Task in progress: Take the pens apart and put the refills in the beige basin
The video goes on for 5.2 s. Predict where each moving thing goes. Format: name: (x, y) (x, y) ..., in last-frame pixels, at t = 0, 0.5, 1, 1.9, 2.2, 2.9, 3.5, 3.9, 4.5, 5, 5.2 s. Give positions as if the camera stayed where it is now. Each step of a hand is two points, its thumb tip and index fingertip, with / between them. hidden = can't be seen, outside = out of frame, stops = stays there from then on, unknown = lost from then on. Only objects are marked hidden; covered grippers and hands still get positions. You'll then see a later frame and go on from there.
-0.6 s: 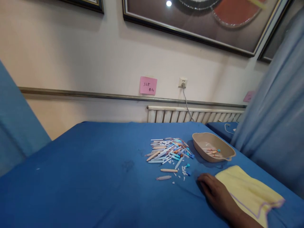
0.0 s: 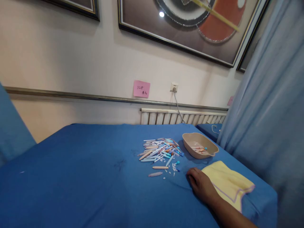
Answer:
right hand: (191, 177)/(187, 177) (193, 177)/(189, 177) (195, 178)/(190, 177) (180, 149)/(179, 148) (177, 155)/(175, 155) (179, 151)/(177, 150) (174, 161)/(172, 161) (176, 155)/(174, 155) (173, 156)/(171, 155) (178, 155)/(175, 154) (176, 157)/(172, 155)

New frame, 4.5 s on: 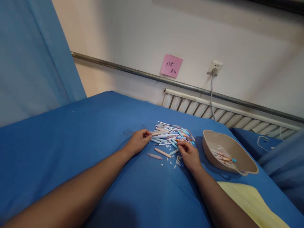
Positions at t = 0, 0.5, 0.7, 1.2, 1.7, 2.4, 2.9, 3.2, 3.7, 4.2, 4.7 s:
translucent pink pen barrel: (155, 156) (155, 156) (155, 156) (155, 156) (155, 156) (155, 156) (155, 156) (155, 156) (155, 156) (155, 156) (160, 146)
white pen refill: hidden hidden hidden hidden hidden (158, 144) (164, 144) (165, 148) (166, 148) (174, 143) (174, 141)
left hand: (153, 136)/(152, 138) (154, 140)/(155, 142) (155, 141)/(155, 143) (154, 140)/(153, 141) (152, 148)/(154, 145) (150, 146)/(152, 147) (157, 144)/(158, 145) (161, 148)/(161, 149) (164, 149)/(161, 147) (160, 150)/(158, 151) (158, 148)/(157, 149)
right hand: (178, 145)/(177, 144) (185, 147)/(182, 145) (183, 148)/(179, 144) (176, 149)/(173, 147) (168, 143)/(167, 144) (163, 146)/(163, 145) (173, 148)/(168, 145) (173, 150)/(167, 149) (170, 151)/(167, 152) (175, 145)/(173, 148) (177, 144)/(175, 147)

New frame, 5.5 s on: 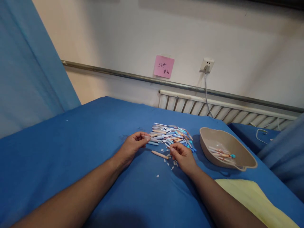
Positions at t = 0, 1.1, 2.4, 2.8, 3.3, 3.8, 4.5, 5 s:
translucent pink pen barrel: (150, 135) (158, 152) (156, 145) (156, 144) (157, 144) (156, 147) (158, 149) (155, 150)
white pen refill: (168, 146) (164, 153) (162, 138) (163, 138) (164, 138) (164, 141) (165, 145) (164, 150)
translucent pink pen top: hidden hidden hidden hidden (184, 143) (182, 143) (180, 143) (179, 145)
left hand: (151, 138)/(150, 138) (162, 154)/(160, 154) (159, 146)/(159, 148) (159, 147)/(158, 147) (160, 147)/(158, 147) (160, 150)/(159, 148) (161, 153)/(160, 151) (161, 155)/(161, 152)
right hand: (170, 148)/(169, 151) (167, 150)/(164, 148) (182, 142)/(182, 143) (185, 145)/(184, 148) (185, 144)/(184, 144) (182, 141)/(183, 135) (182, 140)/(181, 136) (180, 142)/(179, 138)

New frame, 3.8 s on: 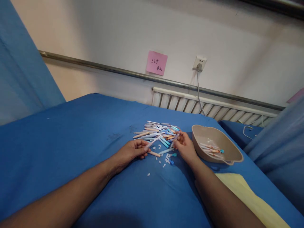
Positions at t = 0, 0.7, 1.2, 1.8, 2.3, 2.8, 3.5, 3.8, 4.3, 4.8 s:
white pen refill: (155, 140) (156, 144) (155, 150) (156, 150) (155, 144) (154, 143) hidden hidden hidden hidden
translucent pink pen top: (174, 141) (172, 142) (170, 144) (170, 144) (169, 142) (167, 144) (156, 152) stops
left hand: (151, 149)/(151, 148) (152, 152)/(151, 151) (152, 154)/(152, 152) (152, 154)/(153, 151) (150, 147)/(150, 146) (149, 146)/(149, 145) (152, 153)/(151, 154) (151, 151)/(149, 157) (152, 154)/(152, 154) (150, 149)/(148, 154)
right hand: (174, 140)/(175, 134) (173, 139)/(173, 135) (172, 140)/(171, 137) (172, 141)/(170, 138) (170, 142)/(166, 140) (169, 145)/(165, 143) (162, 153)/(158, 152) stops

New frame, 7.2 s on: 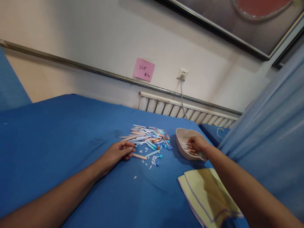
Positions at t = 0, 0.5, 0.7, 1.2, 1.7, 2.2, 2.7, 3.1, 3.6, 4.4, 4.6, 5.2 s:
peach pen barrel: (139, 156) (139, 156) (139, 156) (139, 157) (137, 159) (137, 159) (138, 159) (137, 160) (136, 161) (134, 151) (131, 143) (131, 144)
left hand: (136, 148)/(134, 147) (125, 141)/(125, 139) (126, 141)/(126, 140) (135, 159)/(139, 155) (135, 161)/(136, 160) (135, 160)/(136, 160) (134, 162)/(135, 161) (134, 162)/(135, 161) (135, 162)/(136, 163) (132, 153)/(132, 155) (129, 146)/(129, 148) (128, 147)/(129, 149)

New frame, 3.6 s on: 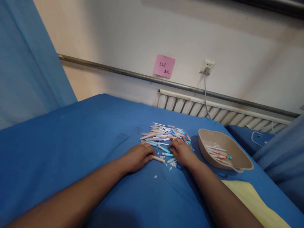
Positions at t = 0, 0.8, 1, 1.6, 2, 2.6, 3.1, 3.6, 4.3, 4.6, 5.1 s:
peach pen barrel: (158, 158) (156, 148) (153, 139) (153, 140) (152, 140) (152, 144) (153, 150) (155, 148) (144, 130) (146, 131) (148, 132)
left hand: (156, 158)/(156, 159) (153, 148)/(153, 150) (149, 142)/(149, 143) (149, 142)/(150, 144) (149, 142)/(150, 144) (153, 146)/(154, 145) (158, 152)/(158, 152) (155, 150)/(154, 150) (143, 132)/(141, 135) (144, 133)/(143, 136) (146, 133)/(144, 136)
right hand: (171, 149)/(169, 147) (171, 144)/(170, 145) (172, 144)/(170, 145) (173, 143)/(170, 144) (173, 144)/(170, 144) (168, 146)/(166, 148) (161, 150)/(159, 148) (163, 147)/(164, 150) (174, 143)/(172, 145) (173, 143)/(168, 139) (176, 147)/(170, 145)

